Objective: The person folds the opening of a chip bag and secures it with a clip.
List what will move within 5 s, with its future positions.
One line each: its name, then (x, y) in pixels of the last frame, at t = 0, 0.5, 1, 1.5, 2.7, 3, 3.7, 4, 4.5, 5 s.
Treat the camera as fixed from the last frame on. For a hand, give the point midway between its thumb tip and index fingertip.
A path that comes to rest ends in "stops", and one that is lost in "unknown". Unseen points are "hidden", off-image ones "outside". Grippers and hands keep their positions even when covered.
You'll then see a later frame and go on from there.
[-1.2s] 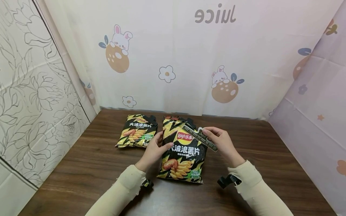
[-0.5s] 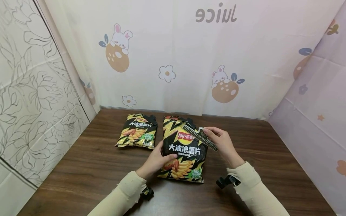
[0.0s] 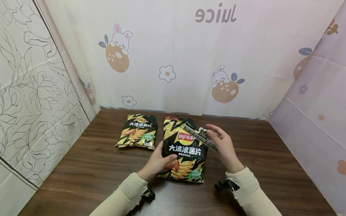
black and yellow chip bag: (184, 153) (184, 153) (184, 153) (184, 153) (193, 149) (199, 146) (208, 144) (212, 143) (219, 143) (224, 141)
piano-pattern bag clip: (201, 137) (202, 137) (202, 137) (202, 137) (209, 133) (215, 132) (224, 131) (228, 129) (235, 128) (239, 127)
left hand: (179, 147) (179, 147) (179, 147) (179, 148) (184, 145) (187, 145) (196, 145) (200, 145) (207, 146) (212, 147)
right hand: (213, 128) (218, 134) (210, 147) (201, 155) (208, 151) (214, 150) (225, 145) (229, 143) (238, 141) (243, 139)

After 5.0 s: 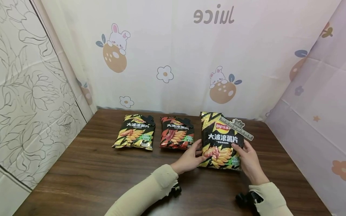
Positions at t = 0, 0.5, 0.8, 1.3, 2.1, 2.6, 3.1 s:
black and yellow chip bag: (222, 142) (223, 139) (223, 137) (222, 135) (222, 134) (221, 134) hidden
left hand: (210, 148) (212, 149) (213, 149) (215, 149) (218, 148) (220, 149) unknown
right hand: (241, 139) (241, 137) (241, 135) (241, 133) (240, 131) (240, 131) unknown

